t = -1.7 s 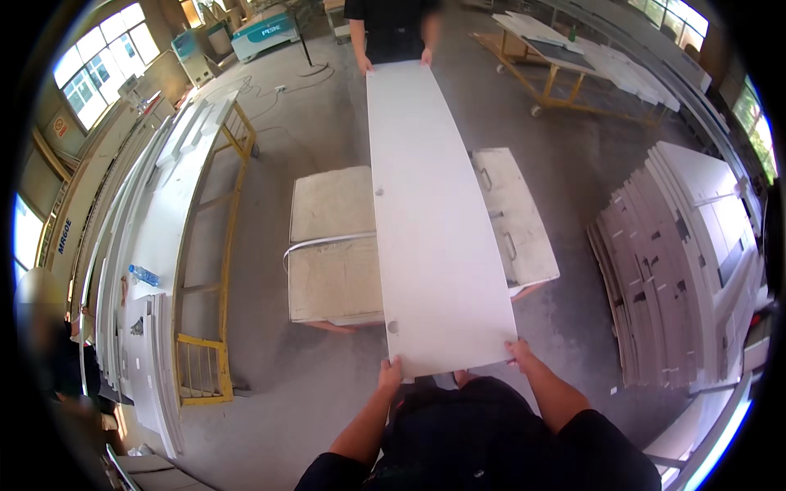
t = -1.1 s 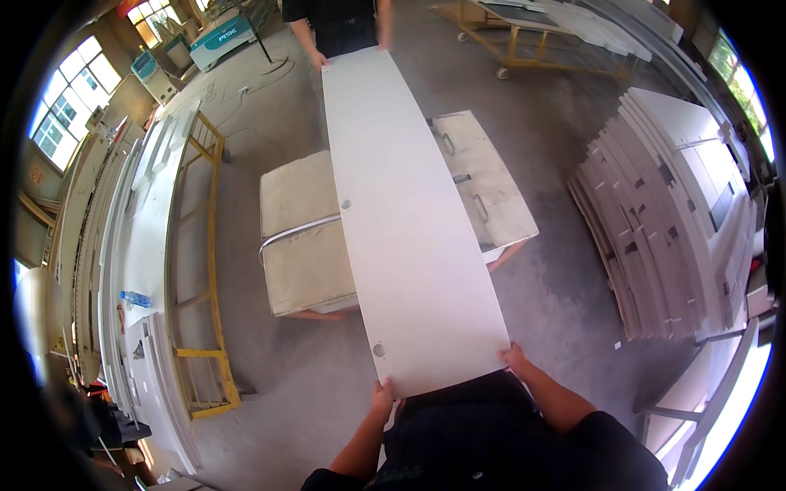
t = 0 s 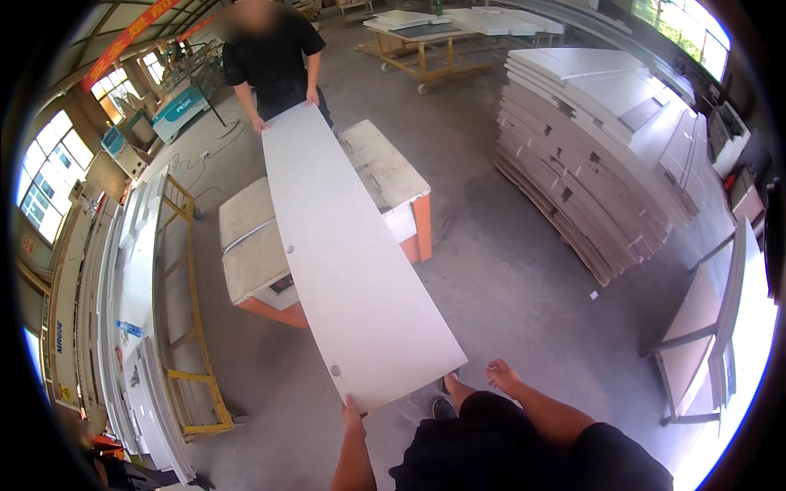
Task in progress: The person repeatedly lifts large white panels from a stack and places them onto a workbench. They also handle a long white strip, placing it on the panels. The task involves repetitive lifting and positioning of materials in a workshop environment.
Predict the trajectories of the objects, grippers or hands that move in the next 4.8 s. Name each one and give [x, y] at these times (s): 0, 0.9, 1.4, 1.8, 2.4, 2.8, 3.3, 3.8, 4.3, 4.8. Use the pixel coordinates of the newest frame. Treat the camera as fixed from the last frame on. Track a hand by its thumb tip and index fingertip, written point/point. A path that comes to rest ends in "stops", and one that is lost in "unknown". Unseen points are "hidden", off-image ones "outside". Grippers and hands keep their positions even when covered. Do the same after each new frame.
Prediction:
left hand: [349, 397]/[352, 399] [409, 406]/[415, 410] [390, 395]/[396, 396] [393, 386]/[407, 383] [414, 375]/[415, 376] [494, 406]/[481, 402] [589, 404]/[582, 401] [646, 425]/[641, 423] [660, 432]/[655, 433] [674, 445]/[670, 446]
right hand: [487, 373]/[492, 369] [561, 430]/[560, 429] [576, 412]/[573, 410] [561, 431]/[559, 432] [550, 471]/[548, 470] [572, 480]/[568, 480] outside outside outside/[656, 490] unknown

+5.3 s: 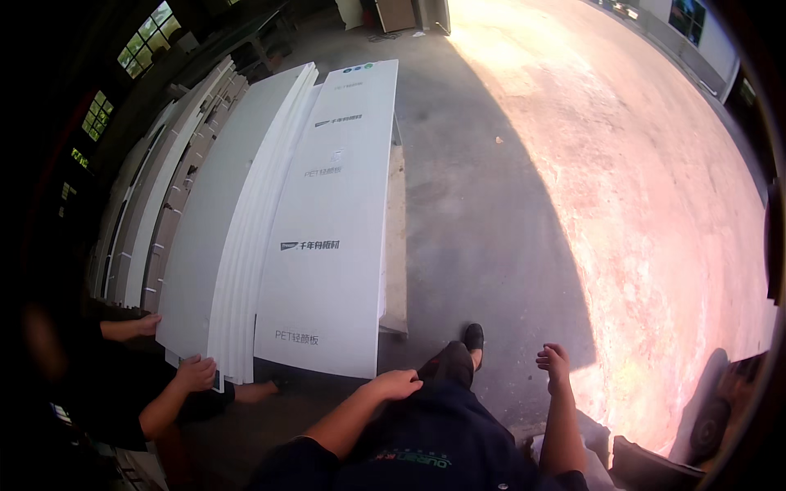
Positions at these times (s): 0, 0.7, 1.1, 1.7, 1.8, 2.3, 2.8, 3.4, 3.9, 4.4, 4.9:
white door panel with hinge holes: [221, 184] [221, 184] [221, 184] [221, 184] [221, 184] [229, 165] [230, 171] [245, 185] [222, 264] [194, 384] [178, 457]
left hand: [423, 383]/[414, 382] [452, 184]/[448, 193] [428, 147]/[429, 158] [347, 122]/[349, 129] [331, 117]/[334, 125] [287, 98]/[293, 105] [287, 92]/[285, 100] [344, 103]/[334, 117] [375, 239]/[357, 240] [314, 472]/[311, 448] outside
right hand: [547, 349]/[545, 346] [576, 197]/[575, 203] [431, 61]/[428, 64] [326, 59]/[327, 63] [312, 67]/[315, 70] [294, 94]/[298, 100] [289, 83]/[288, 96] [295, 74]/[290, 89] [328, 89]/[320, 123] [289, 240]/[290, 270] [251, 420]/[261, 420]

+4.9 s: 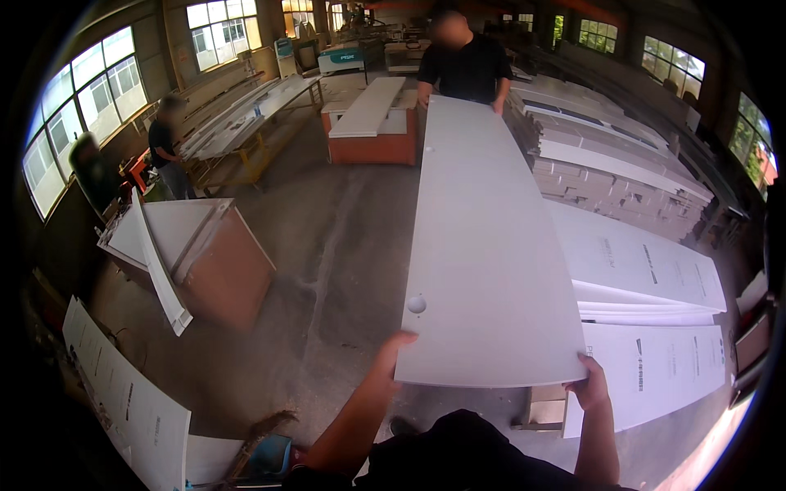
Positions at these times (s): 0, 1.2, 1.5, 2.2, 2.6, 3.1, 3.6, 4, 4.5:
white door panel with hinge holes: [489, 221] [356, 96] [367, 88] [367, 77] [371, 81] [370, 87] [365, 89] stops
left hand: [411, 337]/[427, 337] [325, 152]/[330, 156] [336, 135]/[341, 137] [342, 114]/[345, 118] [342, 113]/[345, 117] [342, 122]/[342, 127] [336, 123]/[335, 129] [336, 123]/[333, 130] [339, 131]/[332, 134]
right hand: [585, 356]/[574, 359] [387, 159]/[384, 172] [389, 141]/[386, 151] [386, 111]/[384, 118] [385, 115]/[387, 124] [388, 117]/[393, 125] [382, 120]/[389, 128] [381, 121]/[388, 130] [378, 130]/[386, 133]

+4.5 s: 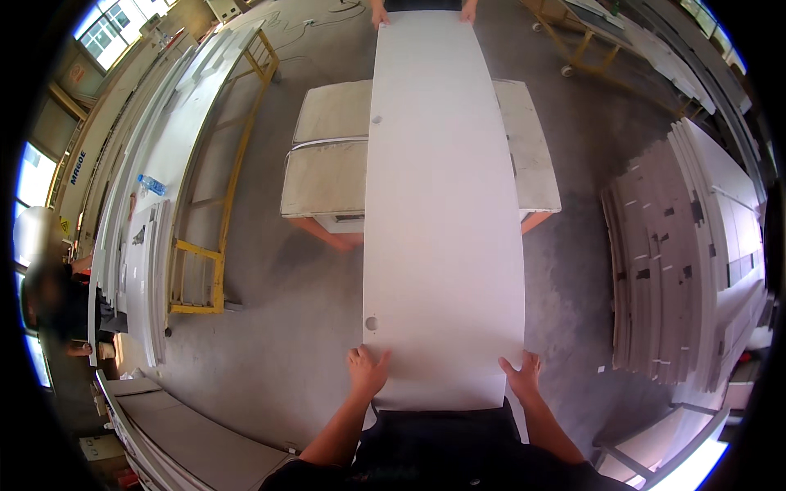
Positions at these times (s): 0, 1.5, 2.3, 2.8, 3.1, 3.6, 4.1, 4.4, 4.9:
white door panel with hinge holes: [442, 184] [442, 180] [441, 193] [439, 229] [434, 194] [441, 191] [441, 199] [431, 205] [434, 208]
left hand: [388, 354]/[365, 351] [380, 370]/[359, 370] [382, 367]/[365, 367] [375, 358]/[377, 357] [376, 370]/[384, 370] [374, 370]/[380, 370] [367, 370]/[374, 370] [364, 369]/[371, 367] [358, 367]/[370, 367]
right hand: [504, 362]/[519, 356] [497, 379]/[513, 369] [502, 376]/[517, 364] [507, 373]/[512, 357] [508, 371]/[503, 362] [502, 370]/[498, 361] [498, 371]/[494, 363] [494, 372]/[492, 359] [490, 372]/[492, 360]

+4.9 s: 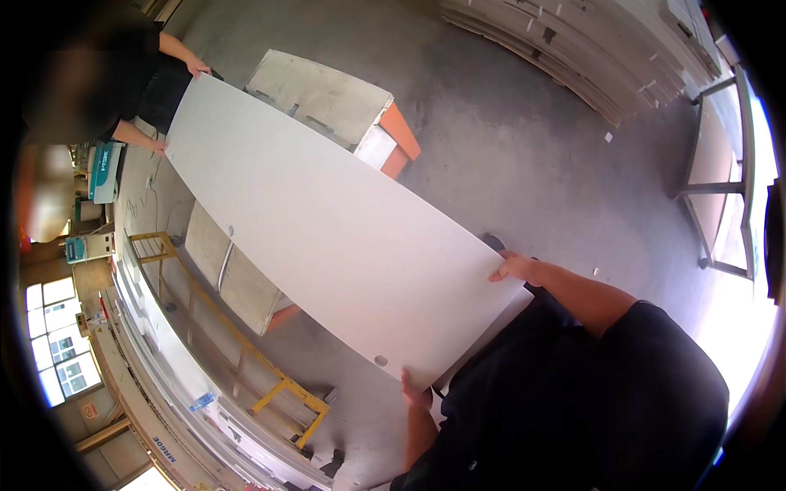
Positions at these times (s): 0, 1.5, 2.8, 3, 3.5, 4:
white door panel with hinge holes: [313, 221] [270, 243] [278, 219] [266, 236] stops
left hand: [402, 372]/[414, 359] [408, 357]/[420, 349] unknown
right hand: [492, 279]/[490, 261] [498, 262]/[492, 256] stops

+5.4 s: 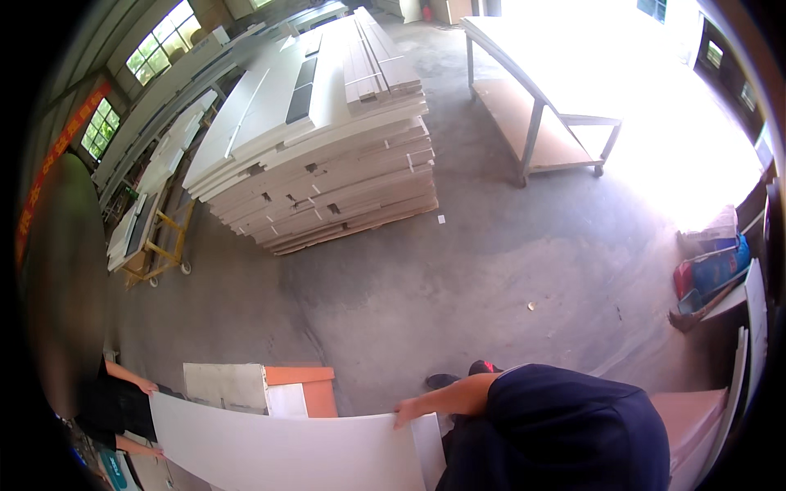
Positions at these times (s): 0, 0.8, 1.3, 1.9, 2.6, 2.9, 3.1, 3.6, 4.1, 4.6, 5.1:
white door panel with hinge holes: [282, 454] [304, 455] [561, 54] stops
left hand: [391, 442]/[399, 443] [435, 441]/[437, 443] [491, 424]/[490, 429] [486, 360]/[479, 370] [559, 124]/[533, 110] [568, 123]/[543, 105] [572, 123]/[548, 106] [575, 123]/[553, 108] [575, 119]/[552, 104] [574, 117]/[550, 102] [570, 151]/[554, 150]
right hand: [395, 428]/[395, 415] [527, 368]/[527, 364] [566, 337]/[565, 335] [598, 259]/[595, 263] [618, 121]/[621, 120] [601, 104]/[602, 105] [600, 103]/[602, 104] [599, 105]/[603, 101] [592, 102]/[594, 101] [593, 99]/[596, 101] [591, 94]/[595, 98]

